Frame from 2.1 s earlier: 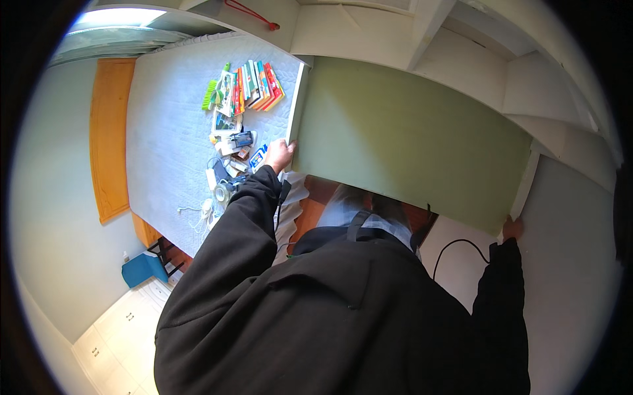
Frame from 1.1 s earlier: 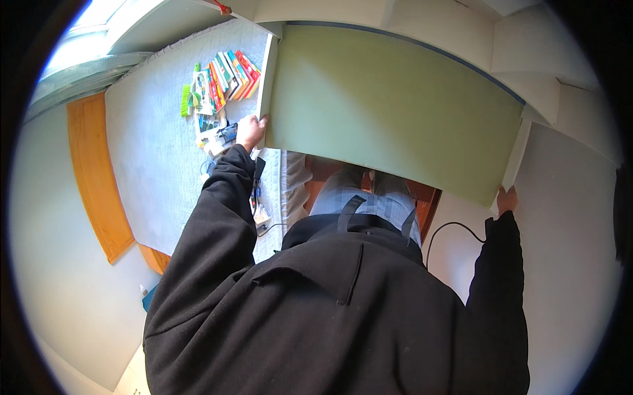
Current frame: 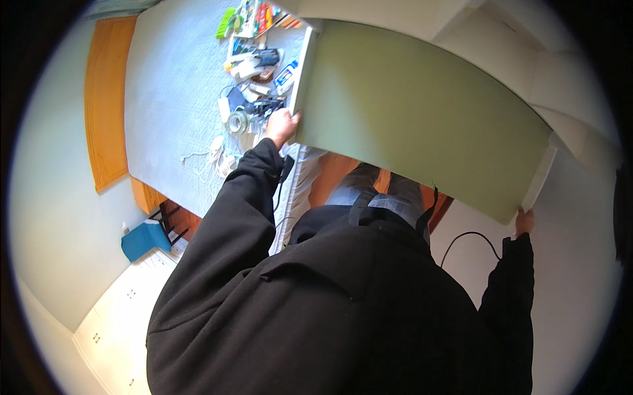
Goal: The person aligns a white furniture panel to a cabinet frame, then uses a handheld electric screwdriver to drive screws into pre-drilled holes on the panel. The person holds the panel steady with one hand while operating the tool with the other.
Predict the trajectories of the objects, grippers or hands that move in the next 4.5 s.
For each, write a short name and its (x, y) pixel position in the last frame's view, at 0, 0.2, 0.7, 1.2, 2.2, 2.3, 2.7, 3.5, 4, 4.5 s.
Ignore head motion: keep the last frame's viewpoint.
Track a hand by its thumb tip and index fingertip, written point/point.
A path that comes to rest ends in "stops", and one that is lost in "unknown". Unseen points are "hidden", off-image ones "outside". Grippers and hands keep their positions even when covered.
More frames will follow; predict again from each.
white desk with shelf hutch: (303, 71) (312, 67) (314, 60) (343, 65) (323, 64) (320, 67) (311, 71) (312, 81) (306, 133) (306, 133)
green desk mat: (425, 117) (424, 113) (393, 107) (433, 103) (412, 106) (411, 107) (414, 111) (395, 116) (396, 132) (396, 132)
left hand: (300, 113)/(294, 115) (305, 112)/(297, 117) (317, 115)/(312, 104) (319, 125)/(314, 100) (309, 118)/(305, 97) (308, 117)/(305, 96) (309, 105)/(307, 99) (306, 102)/(306, 95) (315, 95)/(317, 81) (285, 116)/(286, 100)
right hand: (519, 206)/(526, 205) (521, 205)/(528, 201) (515, 222)/(523, 215) (450, 184)/(468, 180) (405, 163)/(403, 161) (402, 160)/(401, 159) (395, 156)/(392, 154) (354, 141)/(357, 138) (351, 145)/(352, 134) (352, 140)/(349, 132)

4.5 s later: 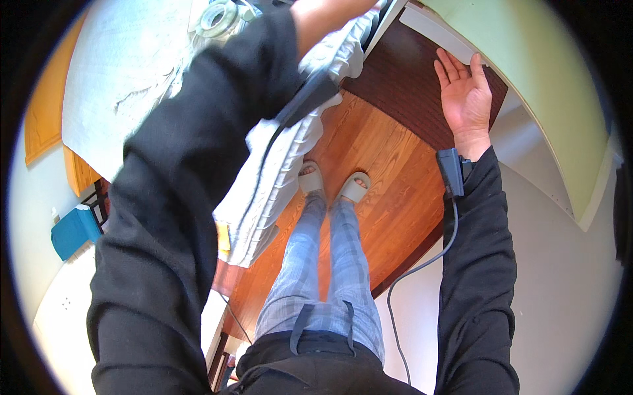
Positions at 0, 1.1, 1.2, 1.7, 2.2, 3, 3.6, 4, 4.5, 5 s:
small white plastic drawer with odds and ends: (440, 35) (429, 62) (429, 67) (391, 133) (255, 180) (234, 168) stops
left hand: outside (317, 226)/(319, 216) (317, 226)/(319, 215) (306, 248)/(305, 238) (314, 285)/(315, 272) (317, 281)/(317, 269) (316, 273)/(316, 267) (316, 271)/(316, 265) (310, 267)/(310, 260) (307, 266)/(307, 259)
right hand: (479, 58)/(464, 47) (444, 98)/(436, 85) (443, 107)/(432, 93) (398, 193)/(395, 172) (292, 185)/(290, 168) (362, 112)/(356, 105) (494, 36)/(465, 13) (482, 19)/(451, 0) (429, 28)/(422, 36) (461, 11)/(465, 7)

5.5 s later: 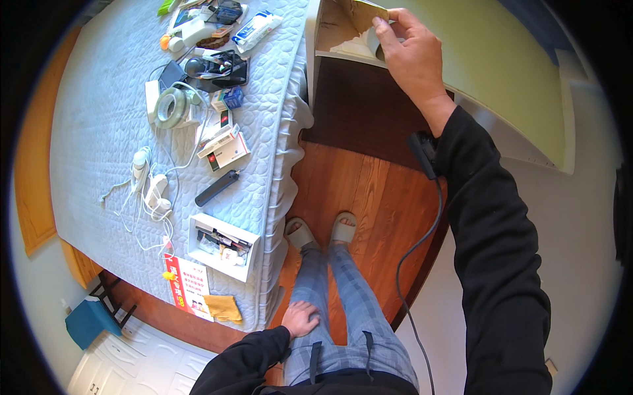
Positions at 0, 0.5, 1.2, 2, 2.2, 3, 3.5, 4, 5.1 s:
white desk with shelf hutch: (313, 35) (313, 35) (313, 35) (309, 20) (315, 14) (327, 5) (321, 23) (323, 22) (327, 14)
green desk mat: (500, 64) (477, 52) (464, 49) stops
left hand: (318, 318)/(316, 311) (318, 317)/(317, 311) (317, 317)/(315, 310) (313, 317)/(313, 309) (304, 309)/(304, 300) (337, 60)/(314, 30) (328, 68)/(313, 32) (333, 72)/(317, 37) (343, 34)/(325, 37)
right hand: (377, 21)/(382, 18) (339, 53)/(322, 32) (338, 48)/(324, 54) (326, 45)/(328, 46) (329, 46)/(329, 49) (355, 51)/(340, 52) (349, 35)/(341, 39) (352, 33)/(342, 37) (382, 40)/(366, 45)

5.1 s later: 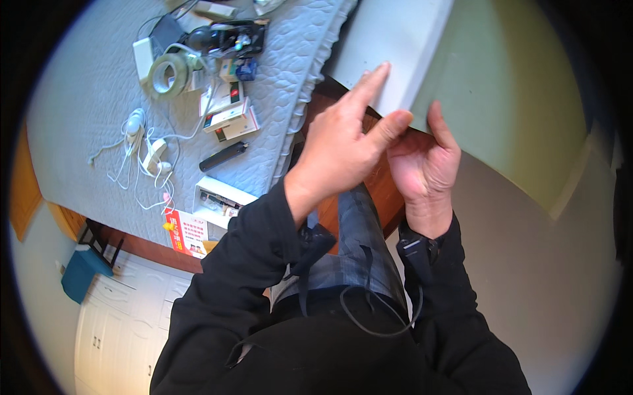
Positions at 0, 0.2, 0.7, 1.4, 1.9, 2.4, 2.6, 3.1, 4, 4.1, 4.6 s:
white desk with shelf hutch: (396, 44) (401, 52) (402, 43) outside (389, 3) (329, 0) (321, 2) outside outside outside outside
left hand: (409, 120)/(382, 70) (405, 118)/(381, 69) (388, 113)/(368, 66) (304, 80)/(362, 95) (348, 67)/(362, 83) (350, 81)/(365, 84) (360, 91)/(359, 81) (366, 67)/(355, 68) (356, 55)/(367, 58) (359, 56)/(370, 59) (359, 68)/(364, 66)
right hand: (439, 105)/(419, 88) (437, 103)/(424, 86) (414, 92)/(400, 79) (391, 98)/(374, 91) (535, 198)/(539, 198) (540, 193)/(538, 195) (535, 193)/(538, 191) (536, 193)/(536, 195) (538, 187)/(547, 188) (520, 166)/(532, 158) (396, 15)/outside

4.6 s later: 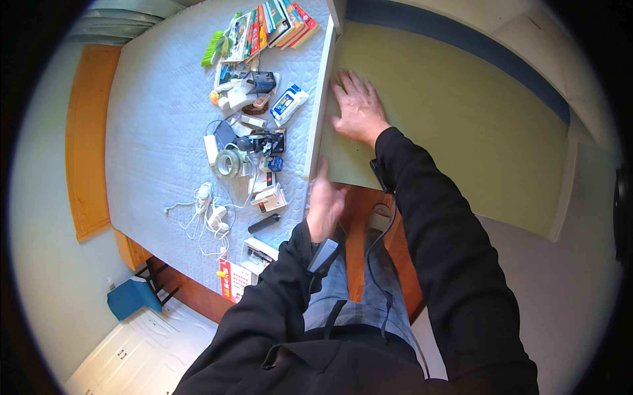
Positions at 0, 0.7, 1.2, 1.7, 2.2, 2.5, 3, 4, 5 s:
white desk with shelf hutch: (320, 99) (324, 111) (325, 125) (326, 125) (321, 137) (319, 136) (314, 147) (318, 137) (315, 143)
green desk mat: (460, 118) (460, 118) (442, 135) (456, 132) (459, 138) (460, 145) (461, 153) (458, 151) (463, 150)
left hand: (322, 157)/(333, 154) (333, 167)/(340, 160) (324, 170)/(339, 165) (328, 153)/(342, 151) (335, 155)/(347, 151) (325, 163)/(334, 156) (289, 176)/(334, 159) (328, 147)/(335, 145) (289, 172)/(334, 155)
right hand: (332, 117)/(336, 81) (342, 176)/(337, 135) (353, 172)/(352, 163) (355, 167)/(359, 166) (348, 158)/(348, 141) (349, 157)/(348, 141) (348, 159)/(345, 141) stops

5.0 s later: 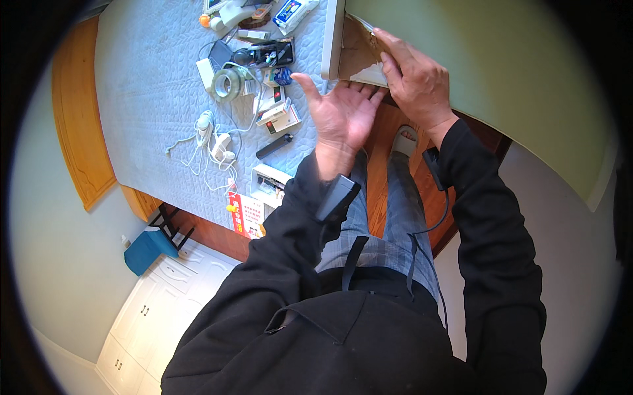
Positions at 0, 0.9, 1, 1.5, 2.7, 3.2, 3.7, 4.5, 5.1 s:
white desk with shelf hutch: (332, 38) (344, 29) (349, 24) (351, 0) (360, 6) (357, 42) (339, 53) (350, 49) (332, 56)
green desk mat: (519, 74) (504, 54) (499, 46) (466, 22) (469, 27) (464, 39) (476, 68) (458, 69) (458, 69)
left hand: (299, 73)/(358, 56) (327, 59)/(360, 54) (328, 59)/(361, 53) (346, 60)/(375, 55) (353, 73)/(377, 71) (348, 90)/(363, 77) (330, 87)/(352, 76) (326, 80)/(353, 82) (333, 82)/(331, 60)
right hand: (385, 55)/(373, 31) (384, 74)/(375, 46) (388, 75)/(377, 45) (391, 69)/(388, 40) (402, 70)/(400, 43) (391, 66)/(380, 40) (381, 70)/(370, 41) (376, 109)/(369, 102) (361, 76)/(359, 71)

